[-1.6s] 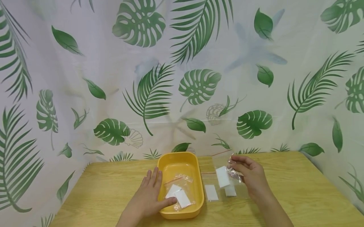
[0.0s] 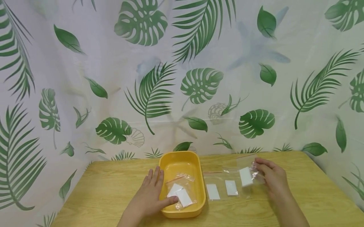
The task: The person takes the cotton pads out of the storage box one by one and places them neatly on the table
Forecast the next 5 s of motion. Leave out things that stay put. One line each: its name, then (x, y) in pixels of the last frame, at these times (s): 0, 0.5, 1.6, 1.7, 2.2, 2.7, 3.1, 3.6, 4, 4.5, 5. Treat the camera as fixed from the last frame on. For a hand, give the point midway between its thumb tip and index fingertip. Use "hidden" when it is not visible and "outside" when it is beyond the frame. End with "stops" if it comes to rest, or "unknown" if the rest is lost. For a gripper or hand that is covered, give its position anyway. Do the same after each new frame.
cotton pad in clear zip bag: (246, 174) (252, 176) (258, 183) stops
right hand: (254, 157) (257, 159) (263, 165) (263, 165) (264, 167) (261, 164) (249, 160) (223, 153) (211, 153) (197, 159) (193, 159)

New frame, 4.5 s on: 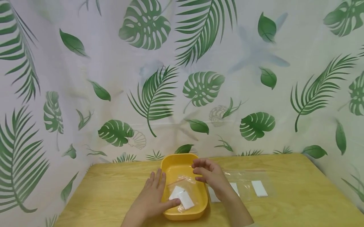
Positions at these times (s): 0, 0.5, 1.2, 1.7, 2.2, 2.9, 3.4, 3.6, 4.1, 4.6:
cotton pad in clear zip bag: (185, 198) (185, 198) (185, 198) (180, 196) (177, 194) (212, 186) (235, 173) (241, 171) (251, 169) (257, 170)
right hand: (199, 161) (195, 161) (187, 166) (184, 169) (178, 177) (220, 165) (245, 156) (250, 154) (261, 152) (266, 153)

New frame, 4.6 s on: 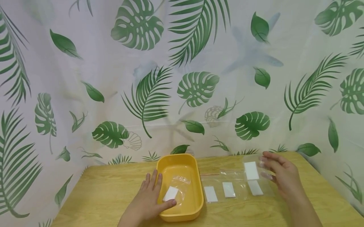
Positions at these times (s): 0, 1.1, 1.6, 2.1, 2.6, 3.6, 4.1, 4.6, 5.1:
cotton pad in clear zip bag: (252, 169) (262, 171) (266, 174) (270, 179) (273, 184) stops
right hand: (261, 152) (269, 153) (271, 155) (273, 160) (275, 165) (279, 165) (278, 163) (261, 155) (240, 149)

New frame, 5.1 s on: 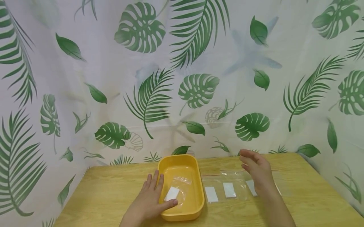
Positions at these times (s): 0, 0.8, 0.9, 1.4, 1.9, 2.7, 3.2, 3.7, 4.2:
right hand: (240, 149) (209, 152) (207, 153) (198, 159) (194, 161) (190, 166) (187, 169) (180, 173) (179, 173)

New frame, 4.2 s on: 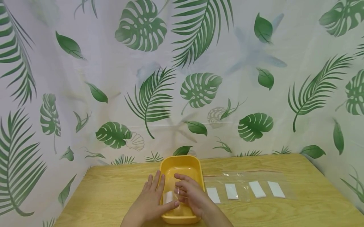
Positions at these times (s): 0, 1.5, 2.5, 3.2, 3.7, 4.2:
cotton pad in clear zip bag: (172, 195) (235, 180) (269, 177) (293, 180) (302, 187) (303, 191)
right hand: (181, 174) (244, 163) (273, 159) (293, 161) (300, 166) (303, 170)

